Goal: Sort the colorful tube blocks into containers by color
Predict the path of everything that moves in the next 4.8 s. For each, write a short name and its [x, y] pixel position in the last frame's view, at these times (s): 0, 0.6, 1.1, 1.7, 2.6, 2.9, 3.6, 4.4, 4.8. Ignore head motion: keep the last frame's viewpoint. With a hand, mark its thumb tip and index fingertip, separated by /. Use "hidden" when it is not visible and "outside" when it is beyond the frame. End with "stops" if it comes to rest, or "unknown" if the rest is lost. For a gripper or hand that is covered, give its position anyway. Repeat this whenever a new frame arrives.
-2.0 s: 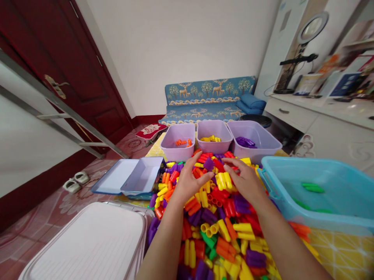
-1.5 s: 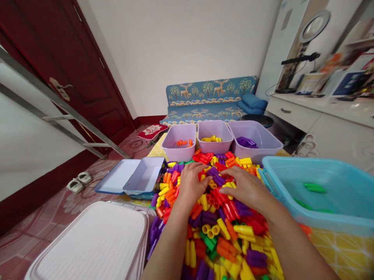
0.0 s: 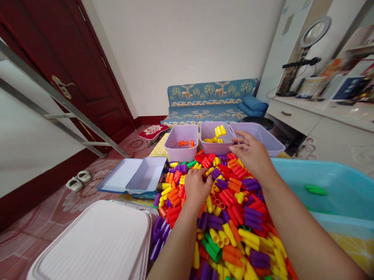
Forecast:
red tube block: [205, 177] [206, 179] [183, 178] [154, 177] stops
yellow tube block: hidden hidden hidden [189, 180] [206, 178] [206, 184] [221, 167] [217, 132] [219, 138]
red tube block: hidden hidden hidden hidden hidden [204, 172] [157, 167] [172, 165] [172, 165]
left hand: [210, 176]/[208, 170] [215, 179]/[214, 167] [196, 164]/[189, 156] [183, 169]/[181, 159] [213, 179]/[210, 163] [210, 180]/[212, 168] [158, 162]/[163, 163] [208, 183]/[210, 170] [206, 185]/[211, 171]
right hand: [232, 147]/[231, 134] [224, 172]/[217, 164] [221, 170]/[220, 162] [222, 171]/[221, 166] [215, 176]/[211, 164] [210, 188]/[204, 179] [225, 167]/[225, 167] [228, 152]/[230, 137] [220, 179]/[213, 168]

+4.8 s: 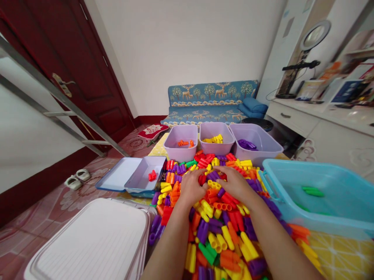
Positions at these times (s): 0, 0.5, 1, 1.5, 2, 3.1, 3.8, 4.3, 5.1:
purple tube block: [215, 176] [218, 175] [229, 158] [240, 140] hidden hidden hidden hidden hidden
left hand: [204, 184]/[209, 171] [205, 177]/[207, 175] [204, 177]/[206, 174] [202, 172]/[207, 175] [205, 172]/[207, 170] [199, 171]/[203, 169] [197, 172]/[201, 165] [201, 171]/[204, 178] [205, 172]/[211, 169]
right hand: [218, 179]/[211, 168] [222, 173]/[219, 170] [233, 163]/[234, 160] [209, 187]/[206, 173] [209, 176]/[207, 166] [217, 174]/[215, 174] [202, 168]/[202, 160] [217, 186]/[214, 187] [210, 185]/[208, 166]

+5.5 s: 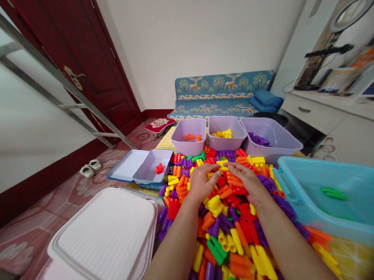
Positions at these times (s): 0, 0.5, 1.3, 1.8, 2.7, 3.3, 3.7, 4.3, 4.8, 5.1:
left hand: [219, 172]/[222, 168] [218, 171]/[220, 168] [217, 171]/[220, 168] [215, 172]/[219, 169] [219, 173]/[218, 162] [213, 171]/[218, 170] [212, 168]/[219, 170] [223, 177]/[222, 166] [209, 165]/[212, 173] [209, 164]/[213, 169]
right hand: [228, 167]/[225, 165] [227, 167]/[224, 165] [227, 167]/[225, 165] [228, 167]/[225, 166] [225, 170]/[223, 172] [235, 181]/[232, 173] [221, 187]/[215, 175] [221, 171]/[222, 167] [239, 177]/[238, 171] [239, 195]/[233, 183]

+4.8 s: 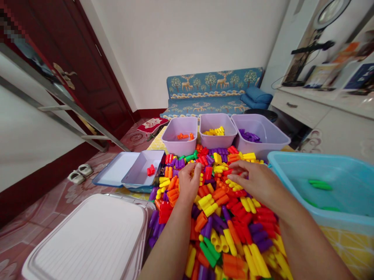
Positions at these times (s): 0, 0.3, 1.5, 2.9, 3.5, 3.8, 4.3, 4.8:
orange tube block: hidden [223, 185] [213, 178] [213, 177] [215, 176] [215, 176] hidden hidden
left hand: [200, 164]/[203, 172] [199, 164]/[204, 168] [207, 168]/[209, 170] [204, 172]/[209, 164] [202, 174]/[202, 158] [202, 176]/[208, 165] [203, 173]/[209, 166] [204, 173]/[209, 167]
right hand: [230, 175]/[229, 169] [231, 193]/[225, 181] [216, 178]/[211, 172] [218, 177]/[213, 169] [220, 175]/[215, 169] [221, 176]/[215, 171] [211, 176]/[213, 176] [208, 183]/[208, 175]

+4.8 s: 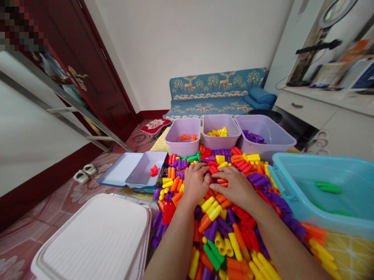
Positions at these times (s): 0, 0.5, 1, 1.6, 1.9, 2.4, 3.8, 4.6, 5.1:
red tube block: hidden hidden [192, 157] [154, 161] [154, 161] [173, 161] stops
left hand: [208, 174]/[213, 168] [208, 175]/[215, 172] [193, 164]/[188, 153] [171, 164]/[149, 163] [173, 164]/[150, 163] [206, 171]/[205, 167] [203, 165]/[205, 163] [201, 167]/[205, 164] [209, 177]/[215, 165]
right hand: [211, 184]/[211, 176] [210, 182]/[211, 176] [217, 174]/[214, 169] [216, 177]/[213, 171] [216, 178]/[212, 171] [217, 183]/[214, 164] [214, 180]/[211, 173] [218, 175]/[214, 175] [224, 166]/[221, 166]

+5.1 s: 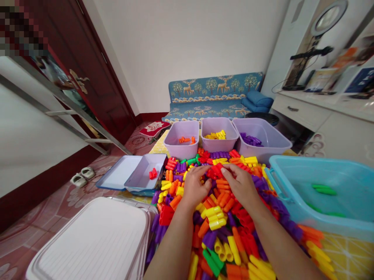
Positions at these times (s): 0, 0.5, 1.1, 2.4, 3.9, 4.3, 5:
left hand: [208, 180]/[213, 168] [210, 178]/[214, 172] [205, 171]/[210, 168] [193, 171]/[194, 167] [207, 176]/[210, 165] [205, 178]/[208, 164] [208, 177]/[211, 167]
right hand: [222, 169]/[219, 169] [225, 168]/[225, 161] [222, 169]/[221, 163] [220, 173]/[217, 169] [227, 173]/[221, 170] [213, 176]/[206, 163] [211, 178]/[206, 169]

